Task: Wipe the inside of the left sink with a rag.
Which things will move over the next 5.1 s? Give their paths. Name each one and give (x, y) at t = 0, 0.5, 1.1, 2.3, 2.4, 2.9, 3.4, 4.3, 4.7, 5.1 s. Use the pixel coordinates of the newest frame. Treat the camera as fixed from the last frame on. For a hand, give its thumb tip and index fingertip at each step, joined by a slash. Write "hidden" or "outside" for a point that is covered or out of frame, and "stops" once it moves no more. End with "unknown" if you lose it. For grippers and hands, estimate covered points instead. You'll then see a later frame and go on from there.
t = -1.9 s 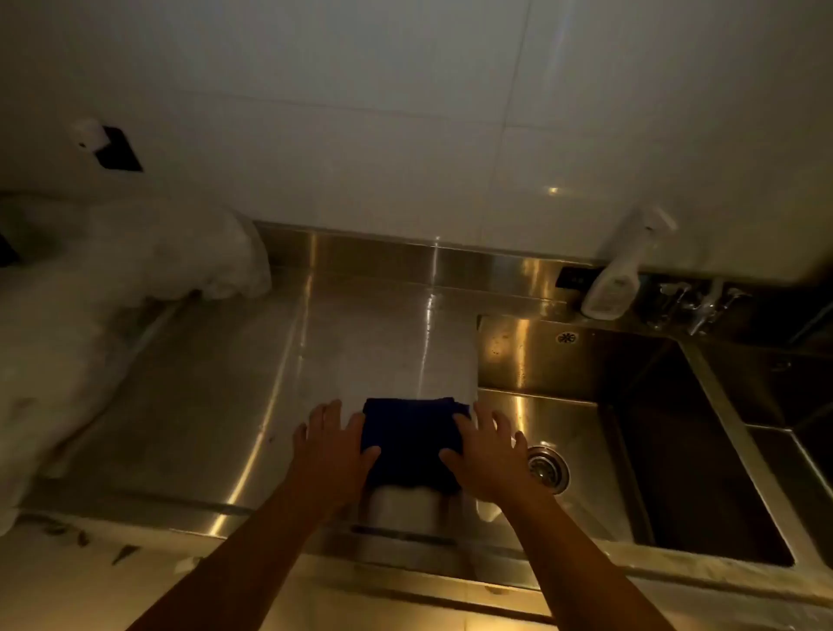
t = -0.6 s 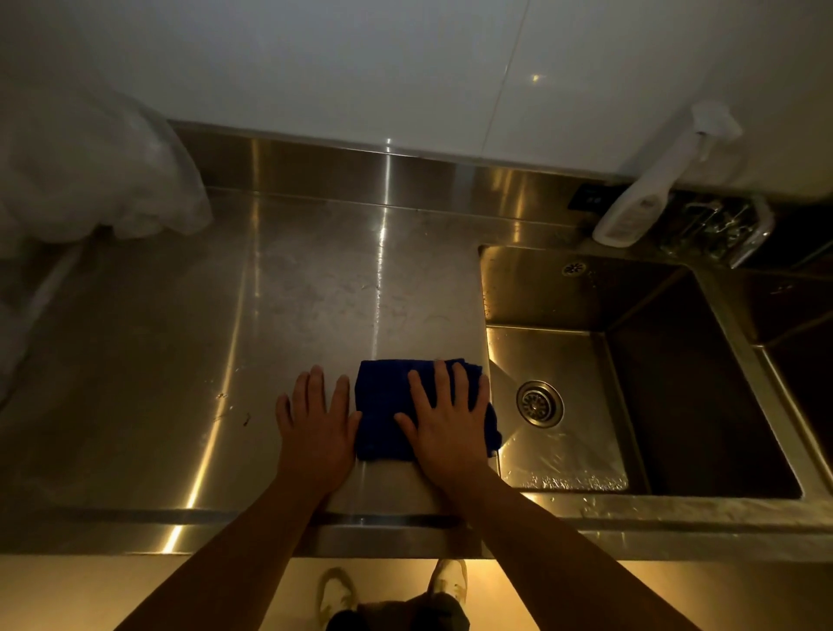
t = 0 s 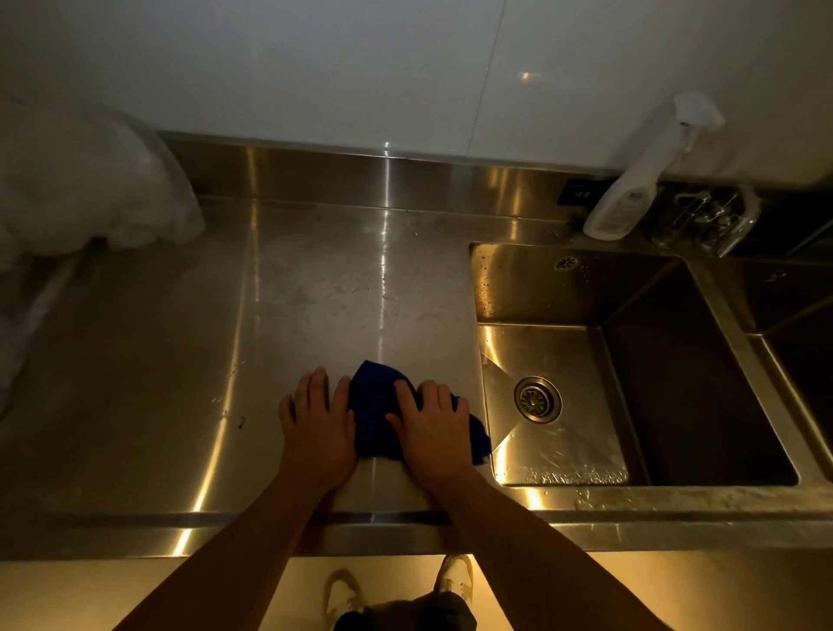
blue rag: (406, 412) (483, 401) (567, 401) (590, 423) (586, 423) (585, 423) (585, 423) (578, 399) (564, 343) (572, 375)
left hand: (350, 408)/(341, 376) (438, 387)/(426, 351) (535, 373)/(518, 343) (554, 379)/(536, 352) (548, 379)/(530, 354) (525, 383)/(509, 352) (520, 388)/(494, 368) (513, 390)/(490, 379) (509, 396)/(491, 375) (507, 395)/(488, 376)
right hand: (392, 409)/(402, 381) (490, 401)/(498, 375) (586, 397)/(588, 377) (600, 408)/(598, 389) (594, 409)/(592, 390) (574, 437)/(578, 402) (575, 433)/(576, 407) (563, 404)/(567, 380) (552, 349)/(556, 327) (559, 382)/(561, 357)

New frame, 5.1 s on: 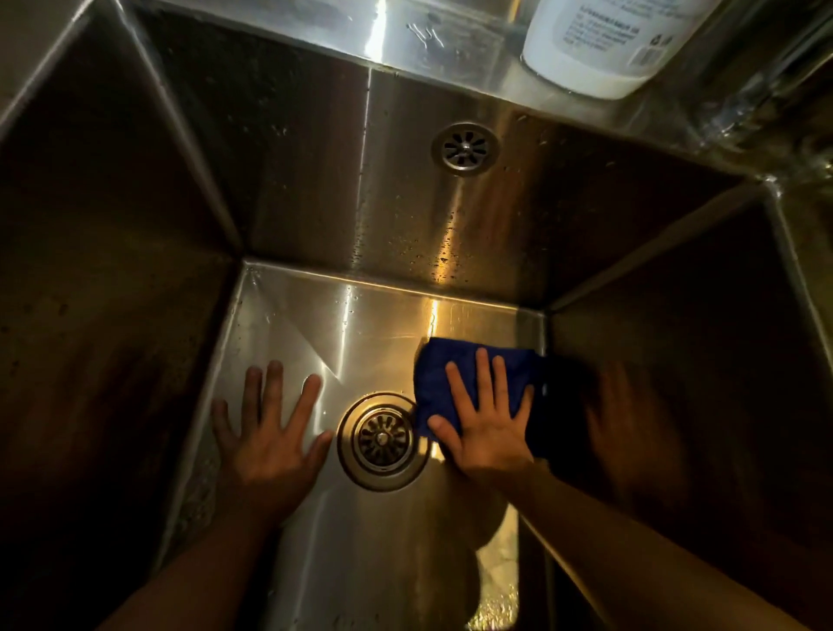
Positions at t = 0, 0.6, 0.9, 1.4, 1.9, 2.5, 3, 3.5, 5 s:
blue rag: (476, 388) (463, 557) (458, 555) (324, 532) (273, 550) (248, 584) (261, 459) (293, 323) (437, 338)
left hand: (325, 427)/(308, 379) (321, 427)/(303, 375) (322, 428)/(303, 375) (296, 400)/(281, 360) (300, 436)/(273, 424) (320, 623)/(266, 525) (338, 454)/(265, 401) (358, 320)/(293, 274) (317, 335)/(299, 293)
right hand: (434, 414)/(454, 363) (444, 610)/(433, 524) (431, 599)/(422, 524) (276, 573)/(294, 501) (288, 586)/(278, 543) (464, 456)/(480, 409) (466, 457)/(470, 415) (464, 458)/(471, 415) (397, 336)/(401, 295)

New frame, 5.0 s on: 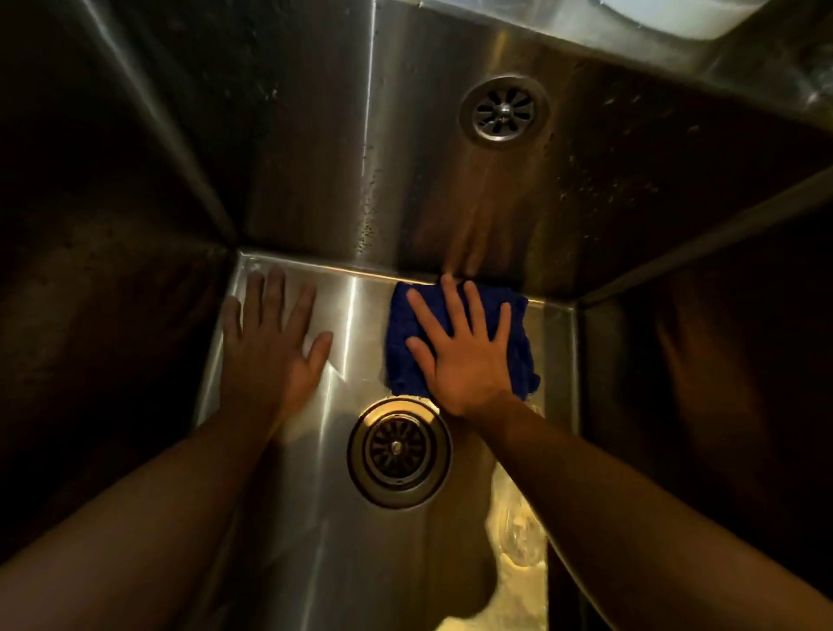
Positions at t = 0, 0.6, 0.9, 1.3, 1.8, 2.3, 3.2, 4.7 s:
blue rag: (458, 338) (517, 350) (507, 480) (491, 577) (491, 577) (503, 368) (307, 358) (292, 619)
left hand: (323, 335)/(303, 287) (323, 334)/(302, 284) (323, 333)/(301, 285) (322, 334)/(301, 282) (324, 333)/(302, 281) (323, 333)/(304, 283) (300, 319)/(280, 294) outside/(301, 568)
right hand: (413, 336)/(418, 289) (502, 344)/(509, 307) (468, 487)/(480, 425) (448, 627)/(447, 540) (450, 624)/(445, 538) (482, 365)/(488, 321) (386, 371)/(401, 322) (488, 445)/(517, 400)

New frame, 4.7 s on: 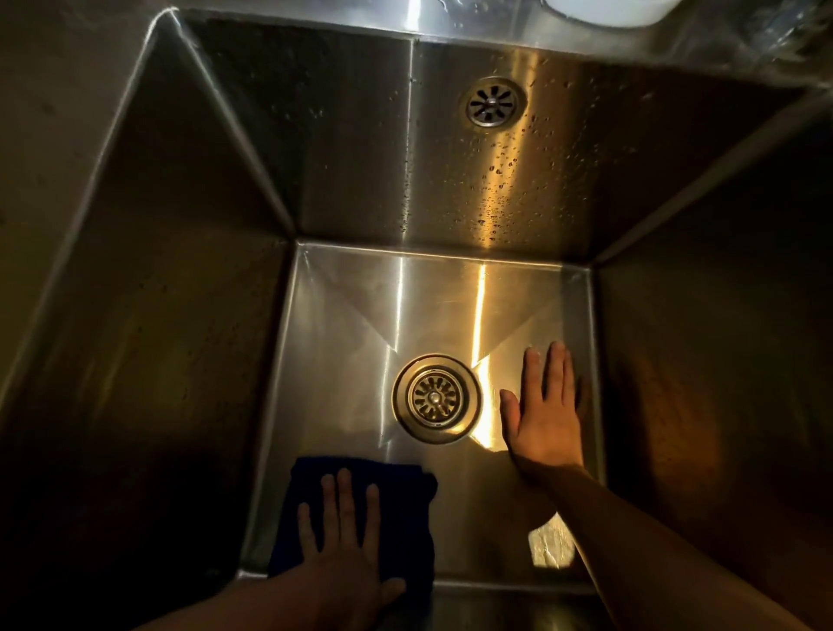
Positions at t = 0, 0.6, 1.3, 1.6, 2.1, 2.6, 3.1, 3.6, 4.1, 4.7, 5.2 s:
blue rag: (357, 523) (407, 372) (434, 403) (486, 396) (456, 393) (553, 400) (533, 454) (531, 300) (343, 285) (340, 314) (352, 510)
left hand: (402, 574)/(361, 483) (438, 396)/(427, 361) (476, 417)/(466, 388) (509, 396)/(493, 369) (452, 397)/(455, 365) (531, 417)/(514, 358) (384, 377)/(371, 336) (383, 373)/(370, 332) (309, 313)/(287, 287) (378, 332)/(360, 285) (366, 561)/(409, 524)
right hand: (510, 389)/(536, 351) (512, 389)/(536, 349) (518, 392)/(535, 353) (519, 394)/(533, 356) (515, 388)/(533, 349) (558, 396)/(612, 386) (487, 484)/(503, 420) (495, 265)/(530, 272) (301, 266)/(309, 261) (511, 361)/(518, 326) (516, 363)/(522, 329)

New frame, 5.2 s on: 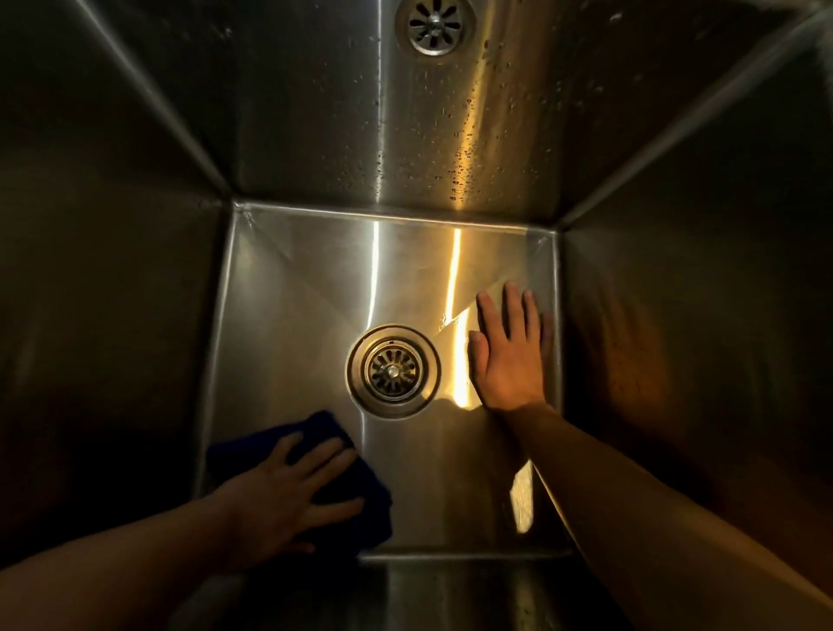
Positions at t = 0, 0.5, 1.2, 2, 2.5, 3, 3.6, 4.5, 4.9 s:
blue rag: (306, 488) (496, 495) (424, 282) (360, 395) (429, 410) (500, 315) (378, 253) (387, 476) (496, 381)
left hand: (321, 539)/(366, 499) (531, 529)/(540, 519) (446, 292)/(458, 249) (388, 412)/(346, 355) (314, 363)/(297, 311) (312, 363)/(298, 318) (273, 348)/(245, 313) (295, 356)/(287, 311) (308, 362)/(298, 313)
right hand: (478, 331)/(486, 295) (476, 330)/(484, 294) (508, 342)/(534, 319) (440, 422)/(450, 366) (417, 471)/(399, 396) (459, 307)/(506, 280) (316, 233)/(382, 212) (392, 537)/(351, 486) (466, 413)/(481, 355)

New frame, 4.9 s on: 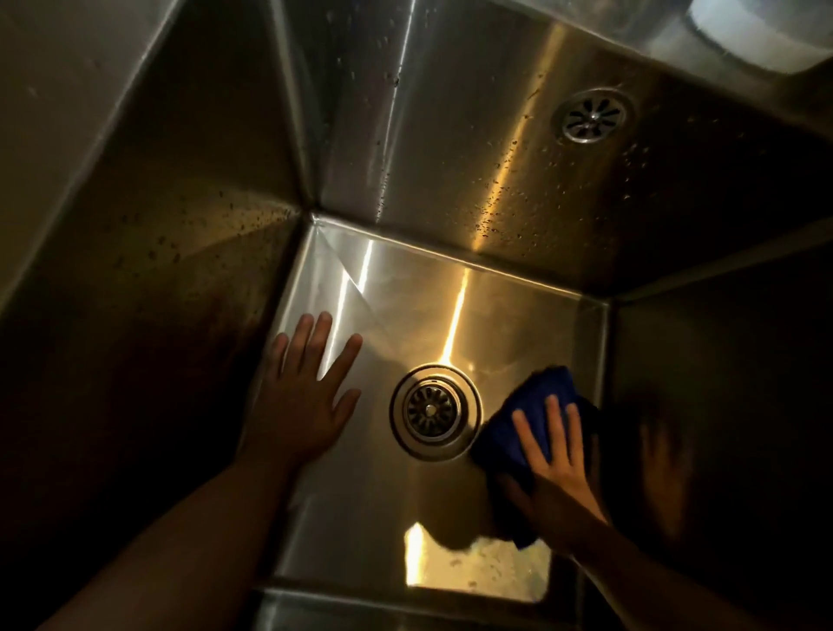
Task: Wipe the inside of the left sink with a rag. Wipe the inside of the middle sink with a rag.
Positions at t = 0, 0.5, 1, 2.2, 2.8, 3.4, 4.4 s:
blue rag: (534, 442) (530, 318) (418, 280) (498, 534) outside hidden outside
left hand: (353, 387)/(351, 335) (353, 385)/(351, 332) (340, 379)/(324, 329) (320, 406)/(324, 346) (352, 521)/(377, 517) unknown
right hand: (499, 469)/(520, 412) (495, 282)/(546, 284) (359, 264)/(428, 244) (499, 601)/(451, 533) outside/(568, 630) unknown

